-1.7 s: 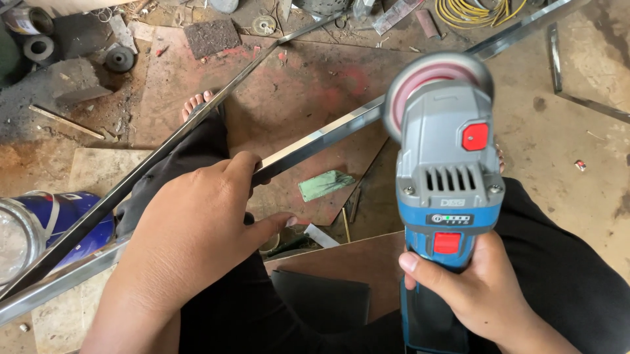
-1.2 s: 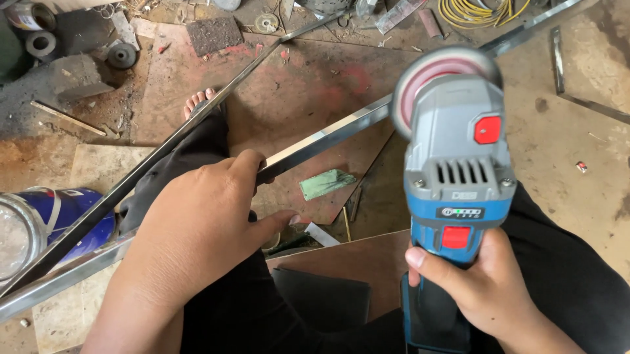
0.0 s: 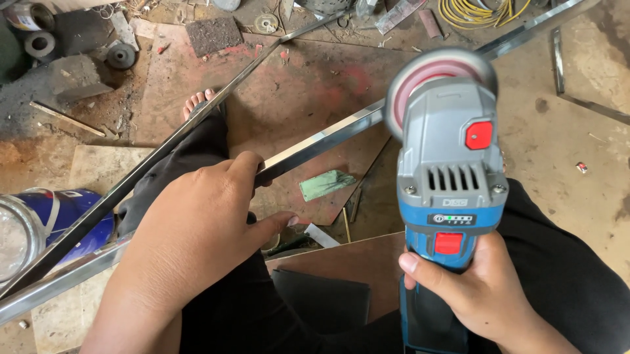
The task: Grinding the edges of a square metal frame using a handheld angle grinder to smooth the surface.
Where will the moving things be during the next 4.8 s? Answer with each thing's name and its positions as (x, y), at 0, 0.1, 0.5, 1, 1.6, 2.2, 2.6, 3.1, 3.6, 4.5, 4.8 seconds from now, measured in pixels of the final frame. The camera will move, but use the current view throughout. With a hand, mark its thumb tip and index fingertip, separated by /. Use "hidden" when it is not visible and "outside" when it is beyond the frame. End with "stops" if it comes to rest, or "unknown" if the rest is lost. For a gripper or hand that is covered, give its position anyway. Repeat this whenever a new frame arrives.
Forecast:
blue and grey cordless angle grinder: (452, 195) (438, 202) (443, 199) (434, 203) (439, 199) (443, 199) (402, 220) (376, 236) (393, 224) (393, 221) (367, 236)
square metal tube frame: (327, 139) (326, 138) (326, 140) (326, 140) (326, 139) (327, 137) (320, 141) (298, 157) (311, 147) (311, 146) (289, 157)
left hand: (280, 221)/(245, 191) (281, 219)/(245, 185) (282, 221)/(244, 190) (280, 221)/(246, 188) (285, 218)/(246, 191) (281, 220)/(253, 174) (282, 222)/(250, 183) (287, 222)/(253, 186) (285, 219)/(253, 180) (287, 220)/(251, 186) (280, 216)/(249, 139)
right hand: (411, 262)/(412, 240) (405, 271)/(408, 249) (406, 267)/(409, 246) (402, 271)/(407, 243) (405, 266)/(407, 247) (406, 265)/(409, 249) (388, 287)/(383, 237) (375, 302)/(367, 251) (380, 290)/(377, 241) (379, 287)/(373, 238) (366, 300)/(361, 245)

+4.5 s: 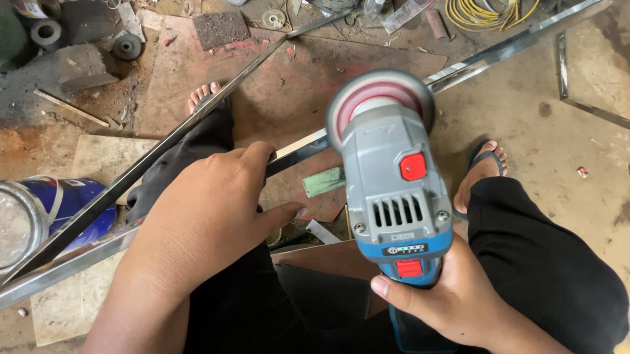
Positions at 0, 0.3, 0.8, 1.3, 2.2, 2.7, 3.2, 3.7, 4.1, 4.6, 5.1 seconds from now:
blue and grey cordless angle grinder: (399, 219) (372, 233) (393, 222) (470, 185) (572, 187) (499, 179) (486, 183) (481, 186) stops
square metal tube frame: (319, 142) (296, 152) (318, 142) (336, 131) (346, 127) (351, 121) (351, 123) stops
left hand: (292, 215)/(257, 180) (286, 211)/(257, 133) (286, 212)/(262, 134) (282, 213)/(262, 166) (276, 217)/(276, 147) (273, 213)/(272, 142) (276, 219)/(274, 149) (279, 220)/(281, 140) stops
right hand: (383, 285)/(378, 235) (370, 297)/(366, 242) (379, 285)/(376, 250) (424, 249)/(423, 232) (473, 246)/(492, 183) (443, 242)/(447, 228) (434, 245)/(442, 221) (431, 249)/(437, 220) (432, 248)/(437, 215) (433, 246)/(438, 219) (430, 248)/(435, 227)

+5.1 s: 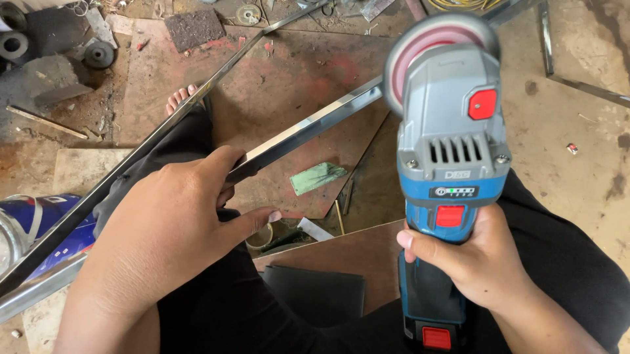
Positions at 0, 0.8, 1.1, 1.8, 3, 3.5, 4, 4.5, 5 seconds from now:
blue and grey cordless angle grinder: (453, 174) (429, 188) (411, 200) (353, 226) (478, 185) (478, 170) (476, 173) (457, 185) (442, 193)
square metal tube frame: (317, 123) (315, 125) (315, 124) (274, 149) (312, 137) (318, 130) stops
left hand: (259, 221)/(248, 144) (261, 224)/(245, 147) (262, 220)/(238, 150) (251, 219)/(221, 119) (262, 214)/(213, 102) (263, 215)/(226, 108) (260, 216)/(227, 105) stops
right hand: (410, 240)/(413, 219) (397, 250)/(403, 234) (387, 261)/(389, 226) (355, 282)/(353, 218) (420, 248)/(429, 201) (427, 237)/(430, 212) (426, 241)/(428, 218) (413, 250)/(416, 222) (404, 260)/(409, 228)

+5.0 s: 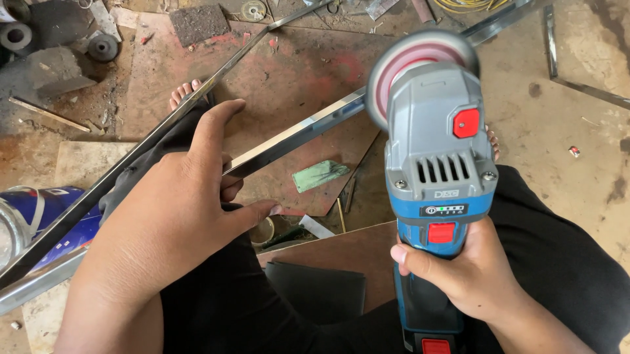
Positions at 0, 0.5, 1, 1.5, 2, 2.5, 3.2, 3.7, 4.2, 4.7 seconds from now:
blue and grey cordless angle grinder: (442, 191) (424, 201) (393, 215) (359, 226) (328, 243) (447, 200) (502, 158) (495, 156) (481, 158) (495, 163)
square metal tube frame: (320, 122) (319, 124) (308, 132) (276, 150) (359, 102) (314, 134) (323, 126) stops
left hand: (261, 212)/(235, 102) (266, 214)/(236, 103) (263, 218)/(232, 99) (262, 214)/(225, 92) (249, 210)/(210, 85) (257, 207)/(243, 154) (243, 194)/(208, 219) (244, 196)/(209, 216) (250, 196)/(209, 220) (251, 198)/(210, 218)
right hand: (403, 256)/(408, 225) (393, 264)/(395, 224) (378, 276)/(373, 233) (357, 284)/(360, 237) (341, 300)/(332, 227) (397, 274)/(400, 234) (440, 230)/(444, 207) (435, 229)/(441, 201) (426, 231)/(431, 208) (431, 236)/(436, 211)

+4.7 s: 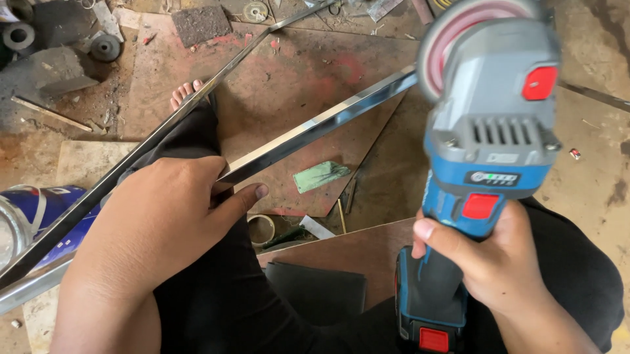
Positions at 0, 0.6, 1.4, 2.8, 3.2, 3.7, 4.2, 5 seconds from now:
blue and grey cordless angle grinder: (488, 160) (480, 148) (443, 175) (471, 165) (459, 172) (448, 177) (424, 196) (366, 227)
square metal tube frame: (321, 124) (320, 124) (320, 123) (322, 123) (323, 123) (322, 122) (319, 125) (282, 149)
left hand: (249, 196)/(208, 215) (249, 197)/(206, 217) (248, 196)/(206, 218) (253, 196)/(209, 215) (252, 196)/(211, 216) (254, 198)/(214, 210) (251, 208)/(217, 210) (252, 214)/(219, 208)
right hand: (427, 232)/(431, 208) (422, 222)/(430, 198) (402, 243)/(408, 216) (421, 231)/(425, 207) (414, 237)/(417, 209) (406, 243)/(411, 213) (391, 260)/(397, 225) (361, 286)/(356, 244)

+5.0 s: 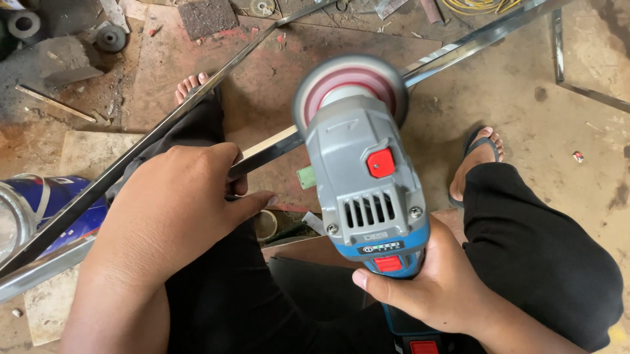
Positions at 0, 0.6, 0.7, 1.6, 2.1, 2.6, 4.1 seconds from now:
blue and grey cordless angle grinder: (373, 221) (341, 236) (336, 239) (528, 169) (508, 162) (499, 169) (454, 192)
square metal tube frame: (289, 140) (378, 92) (375, 94) (327, 124) stops
left hand: (258, 204)/(225, 197) (259, 205)/(226, 193) (258, 206)/(225, 194) (268, 203)/(228, 203) stops
right hand: (366, 280)/(363, 237) (350, 293)/(345, 225) (350, 294)/(342, 226) (460, 232)/(462, 199) (448, 226)/(453, 203) (440, 232)/(444, 213) (412, 255)/(416, 224)

